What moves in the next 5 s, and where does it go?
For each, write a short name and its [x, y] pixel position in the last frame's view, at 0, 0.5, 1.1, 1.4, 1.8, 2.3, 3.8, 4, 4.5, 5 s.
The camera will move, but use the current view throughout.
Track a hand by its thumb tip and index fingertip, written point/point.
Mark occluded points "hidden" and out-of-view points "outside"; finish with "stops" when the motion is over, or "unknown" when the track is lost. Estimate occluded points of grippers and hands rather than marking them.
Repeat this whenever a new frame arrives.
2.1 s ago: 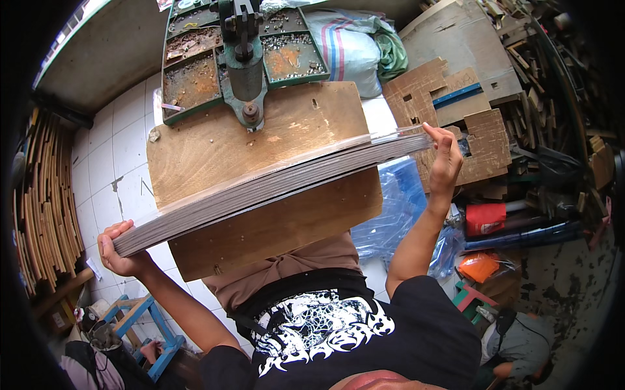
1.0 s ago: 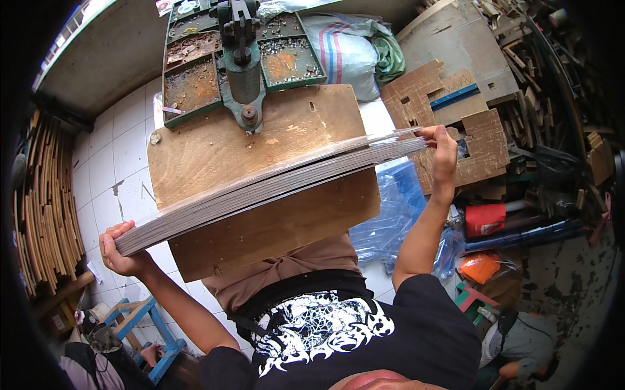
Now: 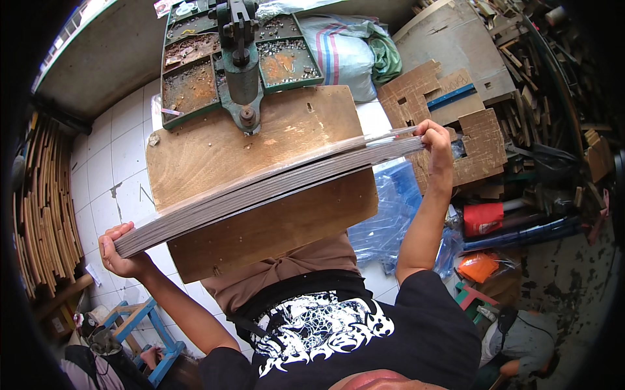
right hand: [426, 135]/[418, 136] [425, 130]/[419, 130] [420, 128]/[415, 116] [428, 136]/[421, 111] [429, 141]/[418, 111] [426, 135]/[411, 109] [427, 146]/[421, 112] [427, 148]/[423, 112] [421, 140]/[415, 113] [426, 119]/[409, 116]

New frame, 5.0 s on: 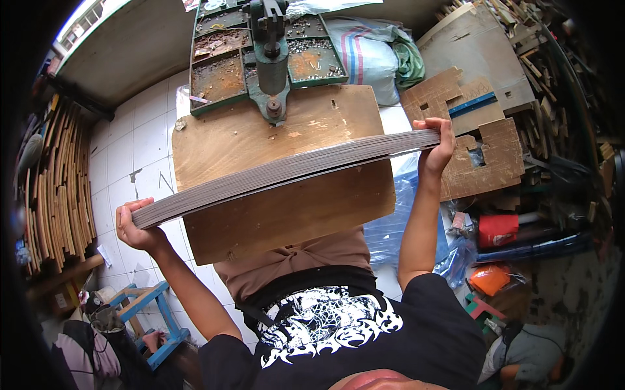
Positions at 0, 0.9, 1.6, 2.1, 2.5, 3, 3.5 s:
stack of long printed cardboard strips: [287, 172] [275, 164] [273, 162] [279, 161] [277, 167] [285, 162] [288, 170]
left hand: [124, 210]/[138, 206] [126, 191]/[140, 195] [130, 191]/[144, 195] [129, 198]/[144, 200] [129, 199]/[146, 201] stops
right hand: [445, 122]/[428, 118] [437, 108]/[420, 112] [438, 110]/[420, 115] [436, 115]/[420, 122] [385, 121]/[400, 93] [267, 206]/[242, 138] [275, 191]/[278, 161]

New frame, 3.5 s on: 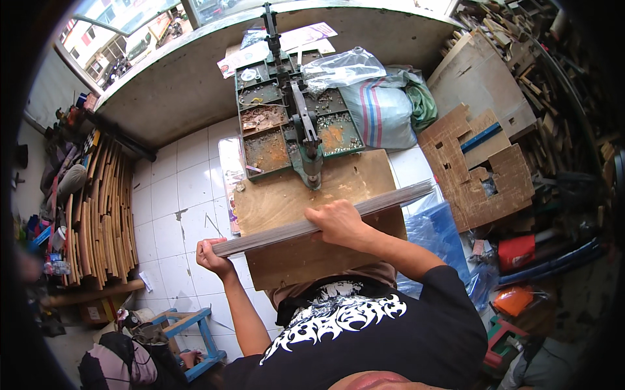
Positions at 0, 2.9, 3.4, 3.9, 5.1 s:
stack of long printed cardboard strips: [325, 223] [323, 229] [323, 228] [341, 208] [422, 137]
right hand: [316, 238]/[318, 217] [325, 236]/[322, 229] [324, 235]/[321, 229] [359, 226]/[366, 207] [431, 127]/[433, 128]

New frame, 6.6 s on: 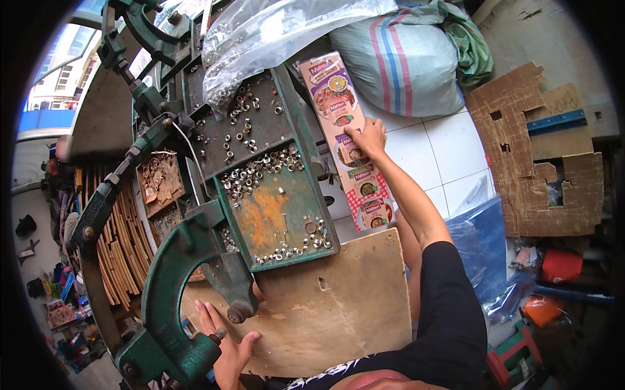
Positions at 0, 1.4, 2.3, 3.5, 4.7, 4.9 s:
left hand: [260, 336]/[207, 306] [255, 336]/[205, 305] [255, 331]/[210, 305] [153, 302]/[150, 291] [257, 227]/[257, 226] [270, 230]/[265, 228]
right hand: [346, 130]/[367, 120] [347, 130]/[364, 107] [405, 184]/[411, 172] [460, 269]/[458, 265] [453, 273]/[460, 269] [452, 276]/[460, 272]

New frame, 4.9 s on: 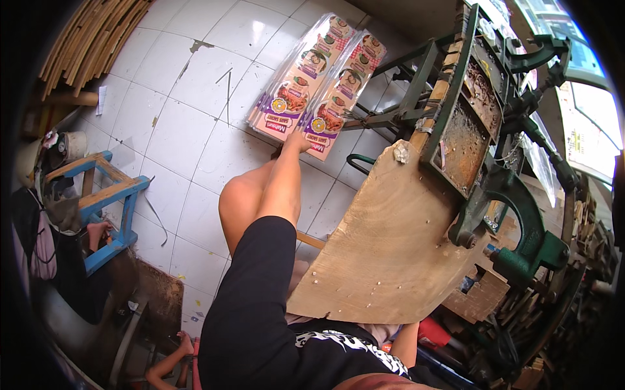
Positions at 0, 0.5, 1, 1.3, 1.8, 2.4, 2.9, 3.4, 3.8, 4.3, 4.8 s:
stack of long printed strips in clear sleeves: [344, 94] [351, 95] [347, 88] [346, 87] [355, 117] [397, 234] [233, 269] hidden [514, 364] [446, 361] [459, 309]
left hand: [310, 147]/[299, 139] [321, 142]/[305, 132] [338, 138]/[324, 126] [335, 139]/[325, 123] [336, 131]/[331, 127] [287, 111]/[286, 107] [171, 112]/[187, 97] [302, 348]/[300, 262] outside/[411, 370] outside/[392, 379] [357, 317]/[404, 305]
right hand: [422, 284]/[421, 285] [423, 290]/[421, 291] [424, 289]/[421, 291] [425, 289]/[423, 290] [424, 281]/[422, 281] [420, 282]/[415, 279] [418, 279]/[412, 277] [417, 283]/[412, 280] [466, 322]/[470, 303] [465, 347]/[476, 332] [465, 288]/[474, 274]

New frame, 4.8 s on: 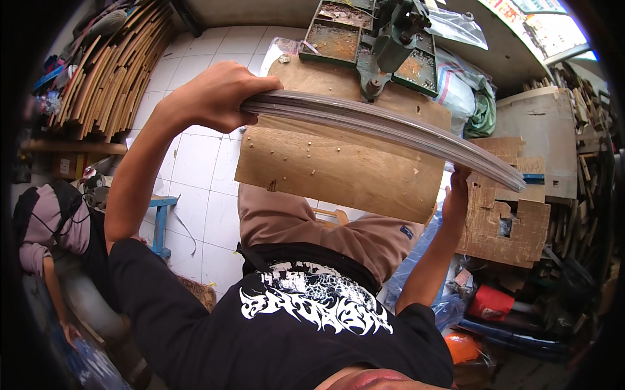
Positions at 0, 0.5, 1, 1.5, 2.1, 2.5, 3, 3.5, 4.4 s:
stack of long printed strips in clear sleeves: [391, 127] [378, 133] [389, 138] [401, 143] [383, 166] [377, 177] [377, 177] [390, 174] [420, 167]
left hand: [248, 116]/[272, 93] [246, 113]/[267, 95] [245, 115]/[266, 96] [247, 116]/[265, 91] [270, 125]/[273, 97] [260, 132]/[265, 103] [259, 132]/[265, 102] unknown
right hand: [455, 171]/[464, 160] [427, 170]/[433, 158] [446, 203]/[460, 194] [503, 185]/[480, 154] [510, 183]/[490, 167] [513, 188]/[485, 181] [497, 184]/[486, 181] [486, 187]/[486, 183] [484, 192]/[488, 185]

